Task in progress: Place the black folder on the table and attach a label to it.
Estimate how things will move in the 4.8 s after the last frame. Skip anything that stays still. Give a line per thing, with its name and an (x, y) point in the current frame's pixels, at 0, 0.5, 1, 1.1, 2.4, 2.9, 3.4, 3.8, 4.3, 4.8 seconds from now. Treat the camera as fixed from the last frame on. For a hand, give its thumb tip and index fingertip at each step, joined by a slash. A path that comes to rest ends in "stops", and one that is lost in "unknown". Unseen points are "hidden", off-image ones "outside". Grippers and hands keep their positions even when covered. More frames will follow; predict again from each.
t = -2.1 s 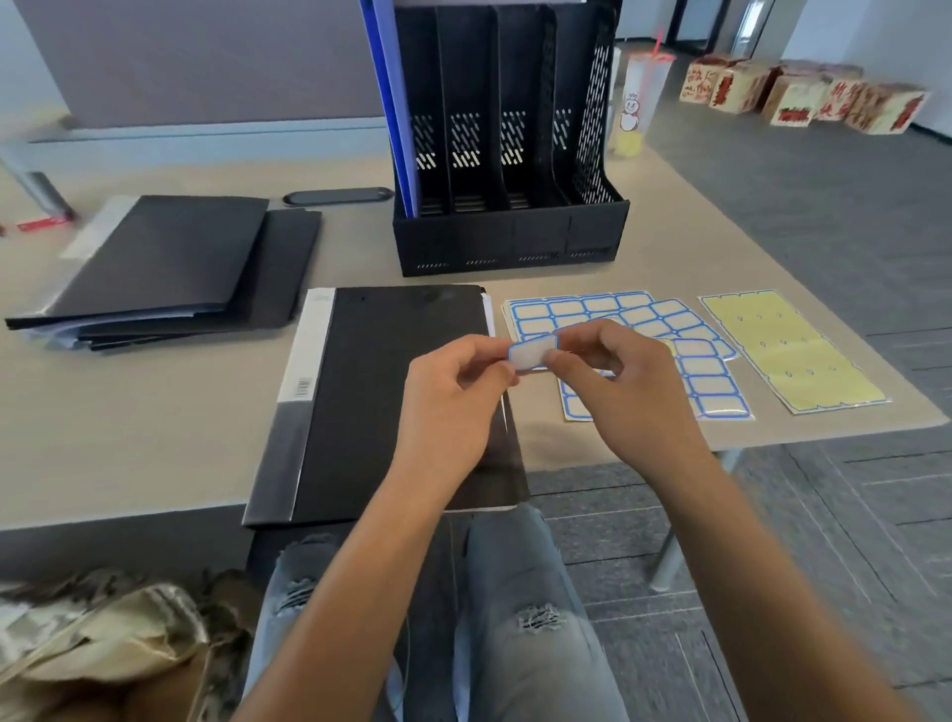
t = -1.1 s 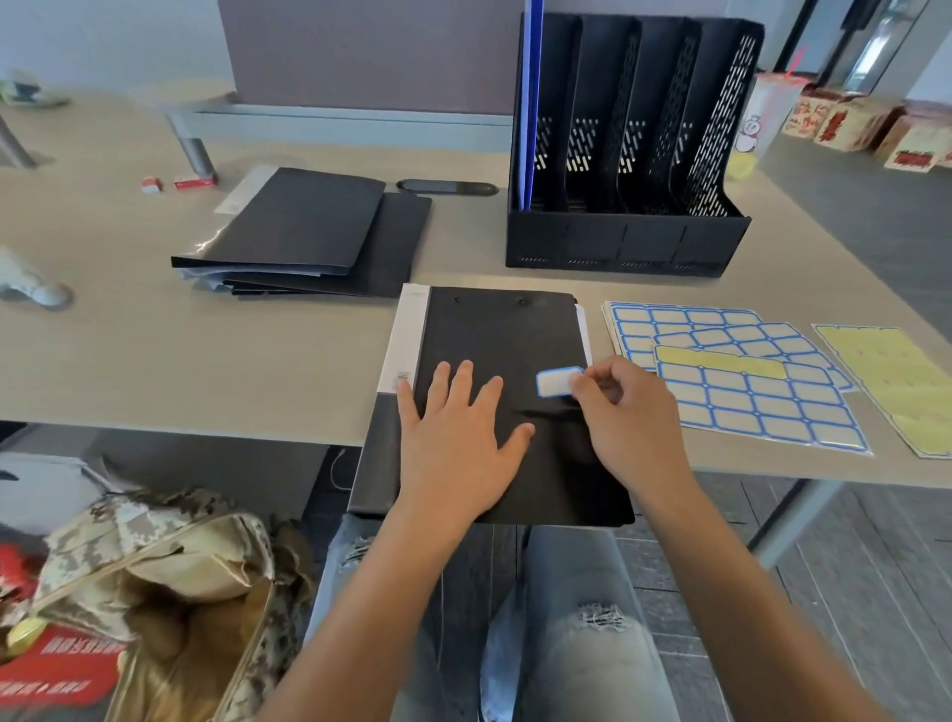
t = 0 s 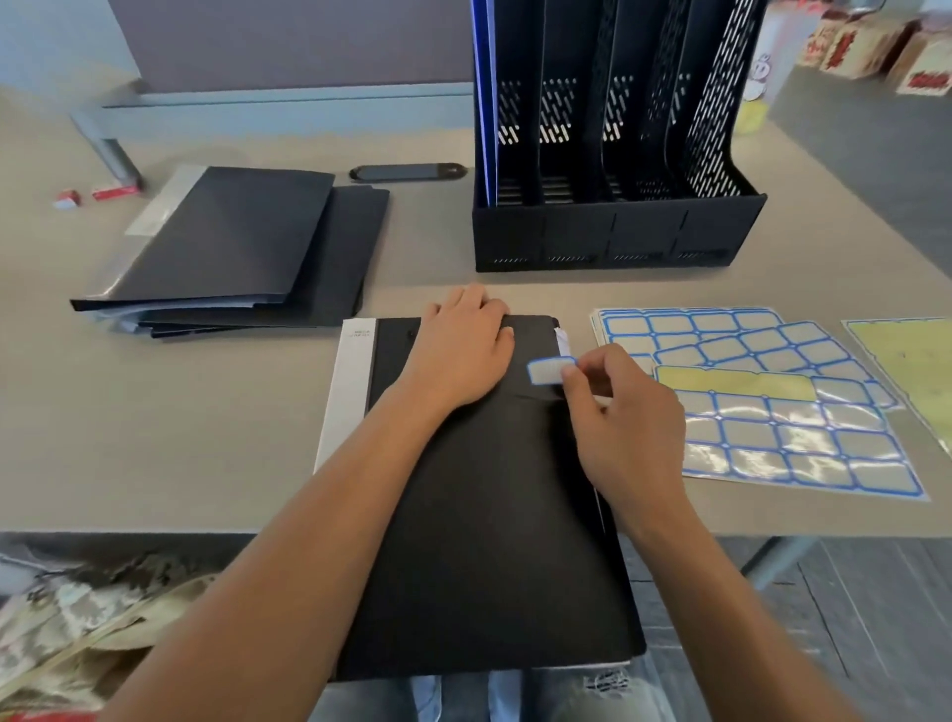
black folder with white spine label: (483, 484) (477, 486) (466, 485) (459, 481) (418, 369) (405, 377) (401, 390) (399, 419) (411, 424) (416, 428)
blue-bordered white label: (550, 371) (549, 374) (540, 371) (540, 365) (718, 70) (673, 29) (687, 29) (691, 32) (705, 23) (700, 30)
left hand: (507, 324)/(501, 310) (505, 319)/(476, 315) (485, 303)/(469, 297) (481, 288)/(469, 285) outside (526, 18)/outside (543, 16)/outside outside outside outside
right hand: (573, 365)/(575, 377) (574, 369)/(573, 382) (564, 365)/(562, 375) (563, 360)/(559, 373) (808, 59)/(773, 94) (768, 5)/(726, 62) (783, 5)/(744, 65) (787, 6)/(741, 66) outside/(751, 59) outside/(746, 62)

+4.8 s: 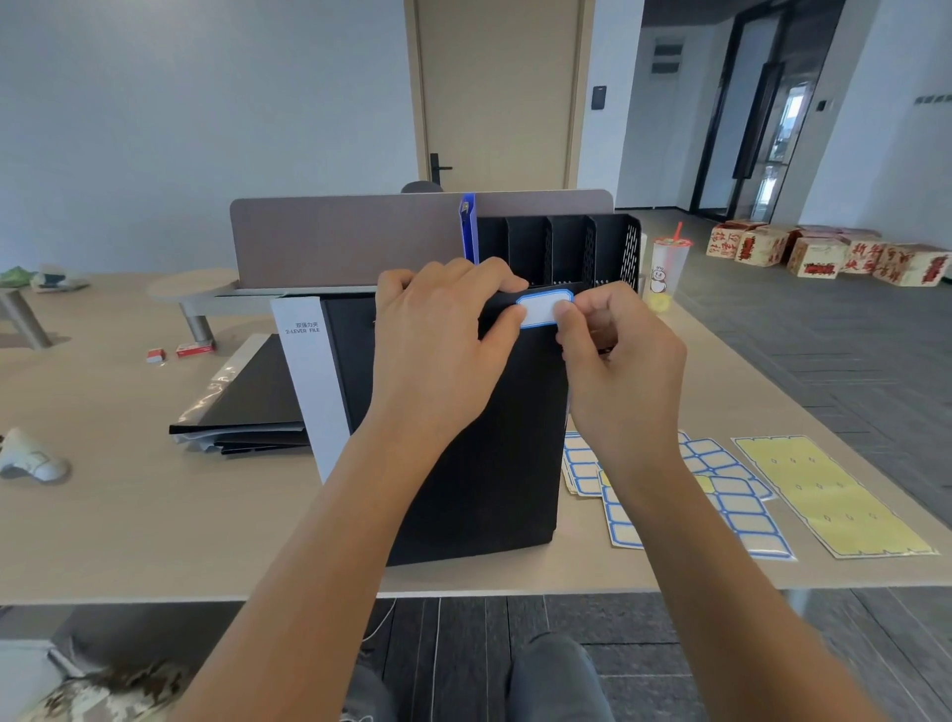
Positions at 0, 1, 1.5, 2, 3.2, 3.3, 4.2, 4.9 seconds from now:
left hand: (517, 299)/(520, 285) (516, 299)/(519, 281) (518, 299)/(518, 282) (517, 299)/(521, 282) (526, 300)/(518, 281) (526, 299)/(520, 283) (536, 303)/(516, 291) (522, 293)/(514, 295)
right hand: (570, 298)/(567, 315) (571, 300)/(567, 318) (569, 298)/(565, 318) (568, 297)/(595, 305) (571, 315)/(577, 330) (563, 308)/(579, 334) (567, 304)/(575, 334) (562, 319)/(579, 341)

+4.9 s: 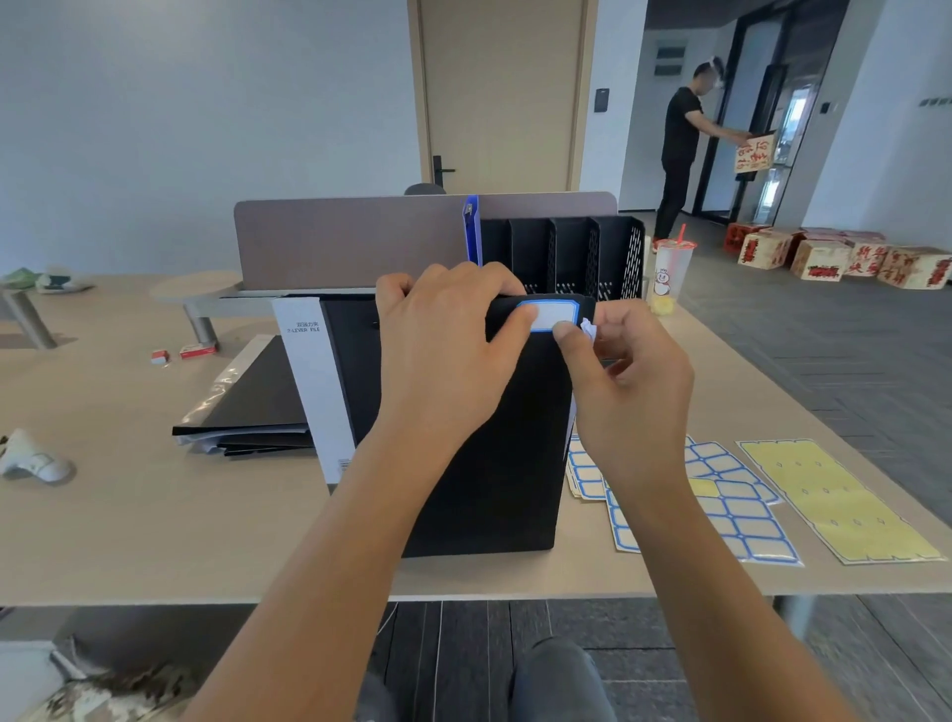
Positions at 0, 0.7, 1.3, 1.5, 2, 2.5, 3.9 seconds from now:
black folder with white spine label: (458, 439) (446, 443) (442, 407) (446, 407) (602, 294) (560, 255) (470, 239)
blue-bordered white label: (549, 316) (548, 317) (539, 296) (543, 295) (692, 172) (608, 148) (464, 167)
left hand: (527, 295)/(519, 297) (505, 321)/(481, 256) (393, 398)/(315, 355) (402, 409)/(332, 374) (532, 337)/(497, 305) (496, 395)/(472, 353) (488, 402)/(465, 351)
right hand: (567, 322)/(584, 343) (541, 396)/(542, 381) (525, 413)/(531, 401) (527, 447)/(524, 424) (640, 355)/(641, 359) (587, 303)/(595, 308) (477, 279)/(488, 262)

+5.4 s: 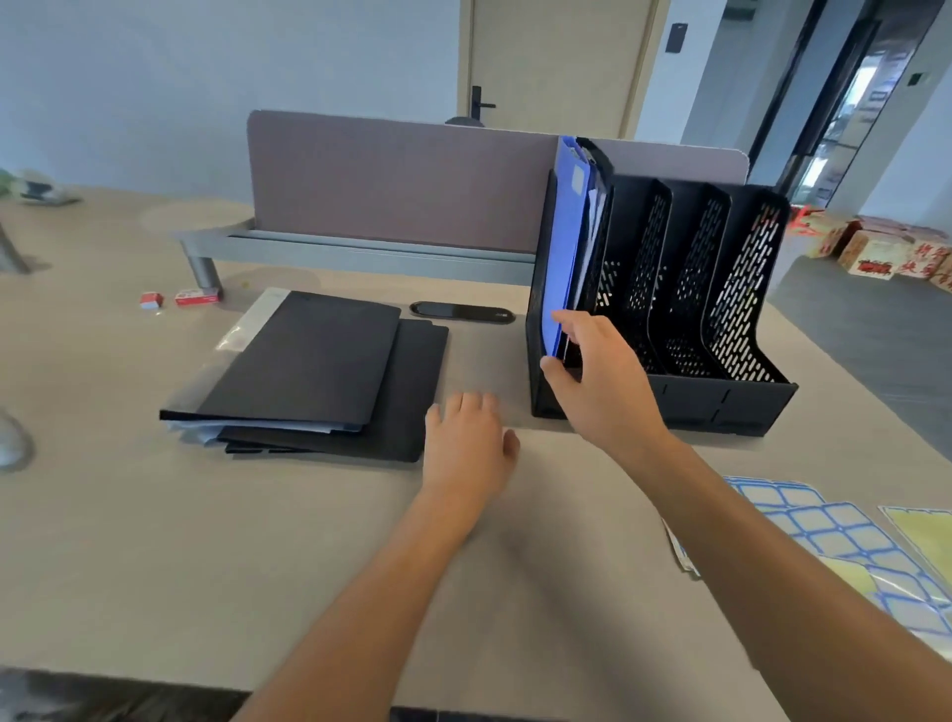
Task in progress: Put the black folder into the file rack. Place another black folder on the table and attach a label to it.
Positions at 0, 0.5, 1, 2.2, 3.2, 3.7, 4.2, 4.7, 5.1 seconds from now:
black folder with white spine label: (295, 359) (295, 359) (297, 355) (471, 571) (461, 546) (529, 598) (596, 619) (584, 613) (584, 613)
translucent gray document envelope: (231, 427) (231, 427) (231, 427) (321, 481) (319, 407) stops
sheet of blue-bordered labels: (892, 607) (892, 607) (892, 607) (892, 607) (892, 607) (892, 607) (892, 607) (892, 607) (859, 636)
left hand: (511, 425)/(493, 397) (274, 449)/(253, 429) (275, 398)/(259, 392) (456, 643)/(395, 559) (376, 526)/(314, 488) (522, 617)/(493, 533) (618, 638)/(575, 556) (875, 638)/(807, 573) (915, 607)/(849, 566)
right hand: (548, 356)/(557, 311) (360, 421)/(364, 378) (313, 427)/(326, 388) outside/(525, 647) outside/(525, 626) outside/(597, 700) outside outside outside

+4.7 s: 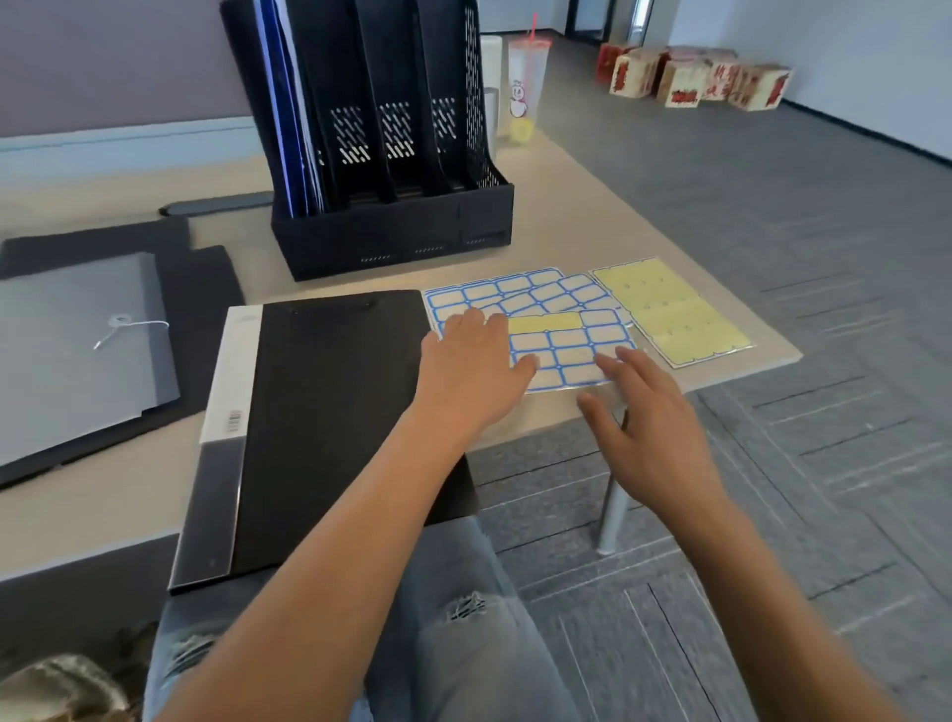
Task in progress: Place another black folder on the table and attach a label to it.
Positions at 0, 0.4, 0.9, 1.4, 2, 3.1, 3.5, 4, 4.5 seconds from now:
sheet of blue-bordered labels: (558, 351) (549, 368) (550, 356) (558, 354) (559, 359) (530, 369) (533, 357) (569, 325) (557, 338)
blue-bordered white label: hidden hidden hidden (604, 267) (590, 236) (561, 273) (584, 259) (652, 271) (631, 293)
left hand: (534, 352)/(501, 327) (587, 329)/(554, 319) (570, 304)/(576, 291) (572, 282)/(582, 274) (554, 283)/(576, 265) (534, 295)/(562, 277) (546, 283)/(563, 272) (564, 267)/(585, 262) (581, 287)/(590, 278)
right hand: (585, 396)/(598, 362) (606, 395)/(611, 365) (604, 393)/(607, 359) (618, 332)/(623, 306) (578, 273)/(582, 252) (571, 279)/(569, 276) (595, 272)/(594, 273) (673, 272)/(667, 279) (649, 296)/(643, 300)

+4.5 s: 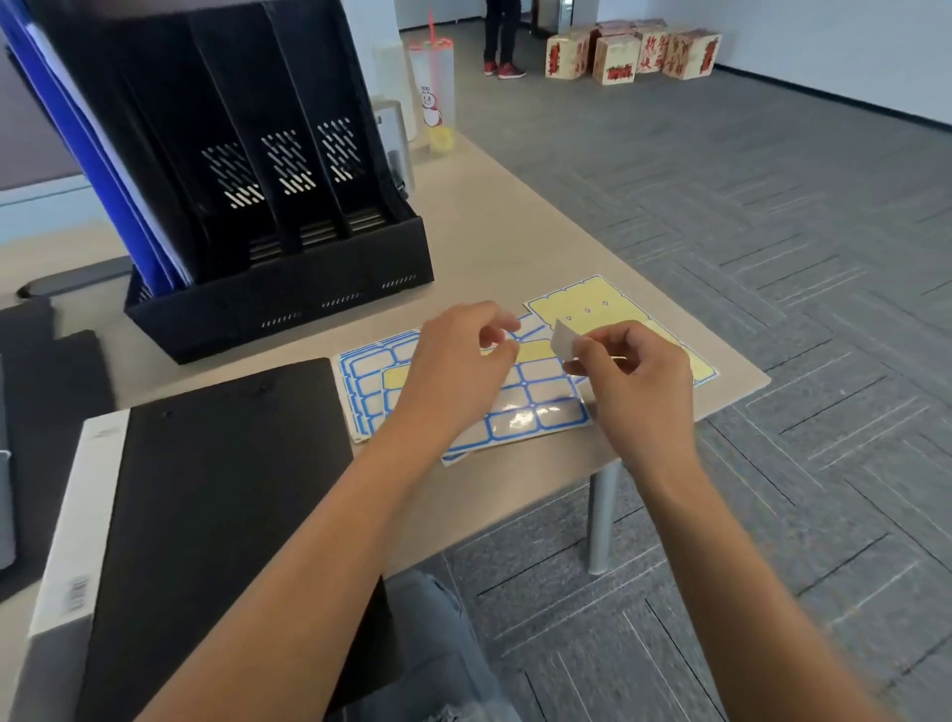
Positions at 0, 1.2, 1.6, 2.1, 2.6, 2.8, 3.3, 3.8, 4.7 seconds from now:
black folder with white spine label: (201, 529) (201, 529) (227, 552) (271, 530) (264, 532) (228, 538) outside (9, 489) outside
blue-bordered white label: (565, 342) (204, 522) (254, 488) (301, 456) (291, 464) (275, 470) (174, 276) (174, 233) (112, 169)
left hand: (508, 341)/(517, 328) (170, 546)/(187, 521) (249, 558)/(209, 504) (254, 409)/(224, 388) (254, 379)/(215, 380) (214, 349)/(172, 352) outside outside outside
right hand: (587, 344)/(581, 350) (232, 504)/(243, 519) (264, 478)/(277, 493) (320, 446)/(325, 463) (313, 450)/(311, 470) (299, 457)/(294, 477) (221, 271)/(225, 314) (203, 207)/(214, 276) (178, 150)/(146, 211)

